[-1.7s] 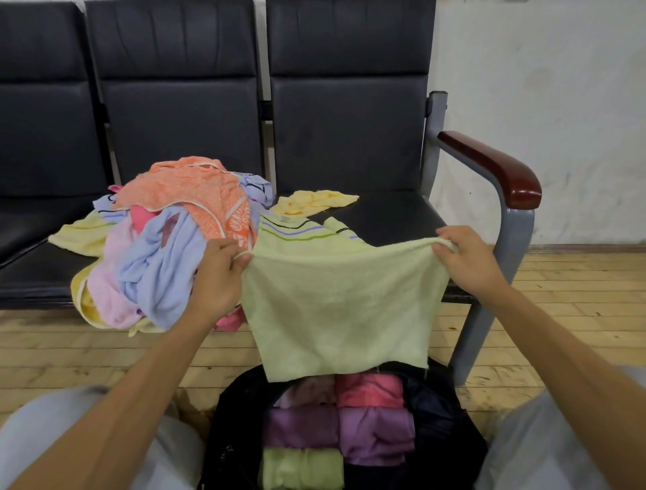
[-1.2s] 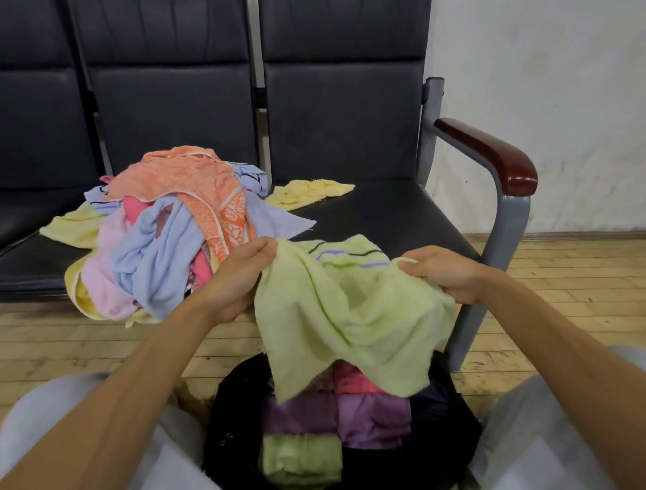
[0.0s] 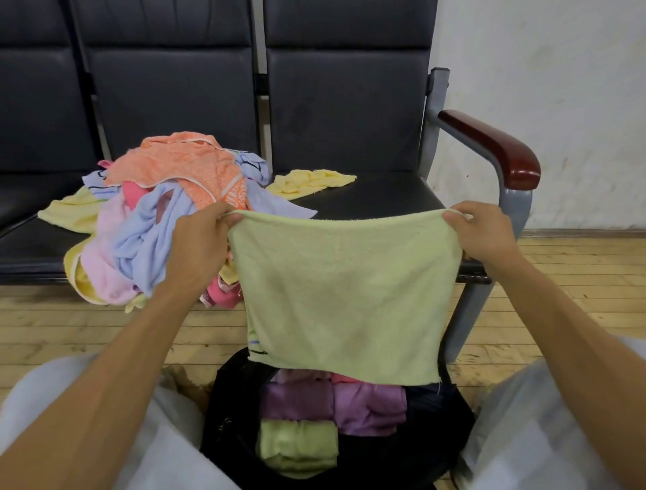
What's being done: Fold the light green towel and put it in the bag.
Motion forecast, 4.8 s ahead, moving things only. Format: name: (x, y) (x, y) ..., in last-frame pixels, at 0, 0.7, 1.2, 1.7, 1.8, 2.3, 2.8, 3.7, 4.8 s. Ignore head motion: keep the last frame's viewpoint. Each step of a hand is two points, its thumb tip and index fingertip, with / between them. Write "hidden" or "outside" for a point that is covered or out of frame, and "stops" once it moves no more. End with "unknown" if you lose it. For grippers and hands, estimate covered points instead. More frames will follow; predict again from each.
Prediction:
light green striped towel: (345, 295) (340, 267) (344, 287) (335, 268) (334, 271) (343, 272) (362, 241) (366, 240) (380, 254)
left hand: (231, 210)/(234, 219) (234, 208)/(234, 204) (229, 206)/(227, 201) (228, 200)/(226, 193) (230, 200)/(227, 193) (234, 187)/(232, 192) (267, 164)/(271, 168) (282, 205)/(284, 209) (309, 250)/(308, 255)
right hand: (450, 206)/(443, 211) (441, 215)/(449, 201) (448, 217)/(447, 199) (459, 204)/(452, 200) (459, 203)/(452, 201) (449, 197)/(454, 189) (461, 153)/(451, 160) (464, 190)/(459, 193) (459, 236)/(469, 240)

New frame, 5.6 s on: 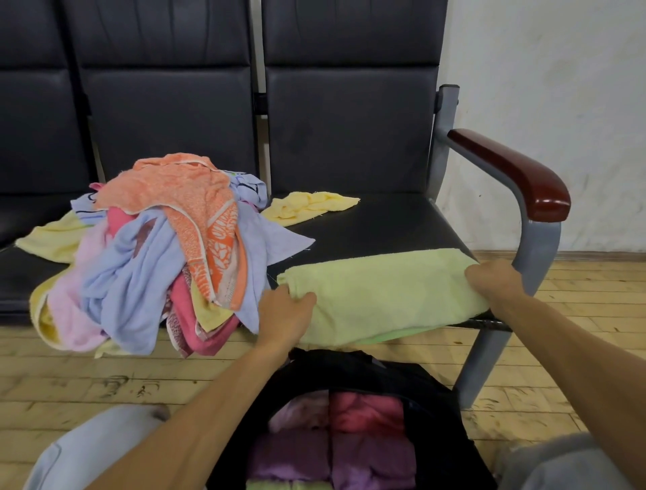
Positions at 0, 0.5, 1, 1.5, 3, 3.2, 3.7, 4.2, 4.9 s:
light green striped towel: (382, 295) (373, 304) (361, 286) (388, 305) (341, 361) (344, 355) (332, 372) (362, 377) (376, 447)
left hand: (306, 292)/(303, 300) (289, 276)/(291, 272) (304, 221)/(305, 221) (420, 261)/(401, 261) (303, 322)/(314, 324) (303, 323)/(316, 312) (296, 307)/(296, 318) (330, 365)/(332, 354) (359, 435)/(350, 421)
right hand: (476, 271)/(479, 274) (454, 270)/(458, 274) (407, 282)/(398, 279) (414, 264)/(398, 280) (383, 330)/(371, 334) (385, 329)/(370, 313) (376, 299)/(366, 319) (394, 350)/(383, 341) (408, 439)/(403, 439)

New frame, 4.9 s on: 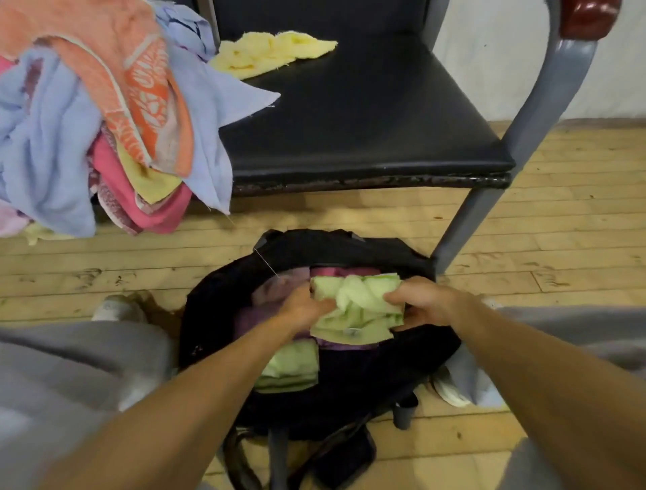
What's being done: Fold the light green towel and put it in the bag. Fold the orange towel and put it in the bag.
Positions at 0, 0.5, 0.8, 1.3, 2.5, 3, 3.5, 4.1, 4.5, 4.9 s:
light green striped towel: (355, 306) (362, 365) (360, 361) stops
orange towel with leaf border: (111, 51) (111, 51) (111, 51) (111, 51) (96, 42) (178, 65) (240, 134) (213, 152) (240, 185) (242, 189)
left hand: (339, 299)/(330, 289) (337, 368)/(327, 351) (336, 360)/(323, 349) (317, 293)/(324, 291) (64, 123)/(68, 108) (182, 106)/(185, 101) (201, 128)/(195, 115) (157, 150)/(172, 149) (161, 166)/(163, 165) (134, 161)/(154, 173)
right hand: (386, 300)/(382, 300) (399, 366)/(402, 362) (402, 355)/(400, 353) (389, 284)/(390, 292) (143, 110)/(155, 117) (311, 51)/(301, 64) (338, 205)/(335, 218) (285, 134)/(281, 125) (315, 142)/(337, 148) (314, 162)/(321, 170)

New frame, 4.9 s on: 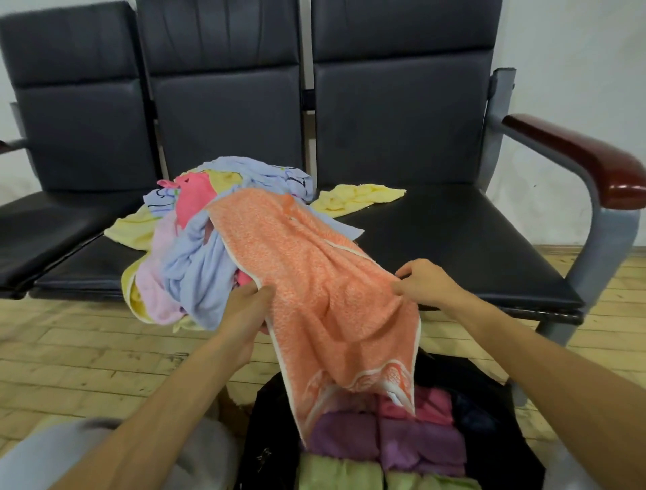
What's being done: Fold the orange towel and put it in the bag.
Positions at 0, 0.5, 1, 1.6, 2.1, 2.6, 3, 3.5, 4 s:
orange towel with leaf border: (323, 298) (380, 331) (371, 322) (343, 327) (324, 334) (334, 328) (326, 326) (343, 329) (370, 320)
left hand: (273, 284)/(284, 293) (280, 245)/(288, 263) (266, 237)/(269, 253) (261, 243)/(268, 263) (280, 248)/(288, 261) (287, 241)/(301, 248) (264, 241)/(278, 245) (271, 239)/(284, 246) (260, 237)/(272, 242)
right hand: (395, 289)/(399, 295) (471, 247)/(458, 246) (489, 241)/(490, 231) (472, 261)/(468, 262) (425, 316)/(433, 331) (359, 361)/(356, 354) (393, 286)/(384, 293) (403, 293)/(393, 282) (447, 259)/(437, 266)

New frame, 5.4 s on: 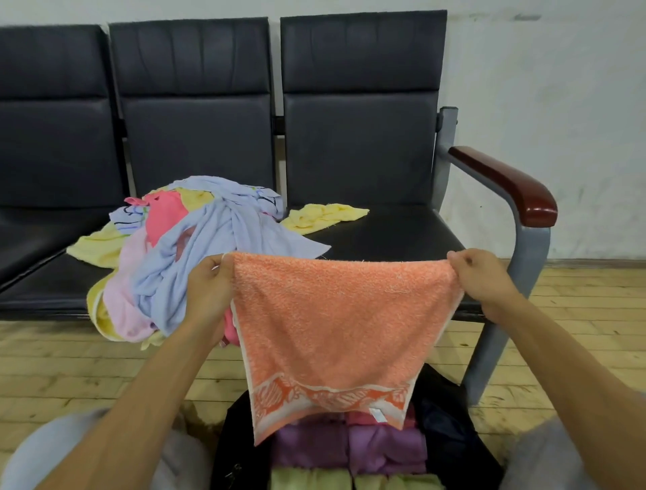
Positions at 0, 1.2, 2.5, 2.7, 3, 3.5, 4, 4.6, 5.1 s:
orange towel with leaf border: (341, 333) (351, 326) (358, 368) (350, 348) (346, 300) (353, 334) (357, 319) (382, 333) (349, 317)
left hand: (227, 252)/(239, 258) (233, 251)/(234, 251) (235, 249)/(246, 254) (231, 245)/(239, 245) (233, 242)/(231, 245) (240, 249)/(243, 253) (235, 259)/(240, 264) (258, 271)/(259, 264) (235, 246)/(241, 241)
right hand: (449, 249)/(447, 270) (452, 243)/(446, 245) (458, 235)/(445, 239) (460, 235)/(451, 237) (454, 238)/(455, 236) (457, 236)/(458, 237) (460, 231)/(455, 230) (481, 228)/(474, 223) (464, 237)/(457, 232)

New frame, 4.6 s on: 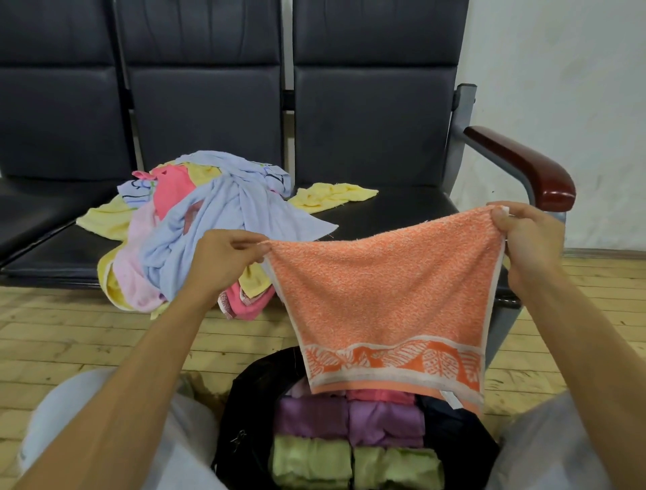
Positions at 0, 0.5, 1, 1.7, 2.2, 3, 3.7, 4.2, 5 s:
orange towel with leaf border: (389, 311) (356, 294) (351, 306) (376, 274) (387, 247) (389, 252) (384, 259) (400, 274) (398, 279)
left hand: (266, 246)/(267, 239) (244, 220)/(250, 215) (253, 232)/(250, 221) (279, 181)/(274, 186) (312, 158)/(309, 160) (316, 241)/(314, 247) (311, 258)/(299, 252) (318, 278)/(313, 281) (332, 280)/(324, 286)
right hand: (496, 209)/(489, 203) (477, 218)/(471, 212) (457, 235)/(465, 223) (509, 193)/(498, 194) (481, 171)/(472, 170) (479, 237)/(474, 248) (442, 262)/(460, 261) (461, 263)/(473, 265) (463, 256)/(471, 258)

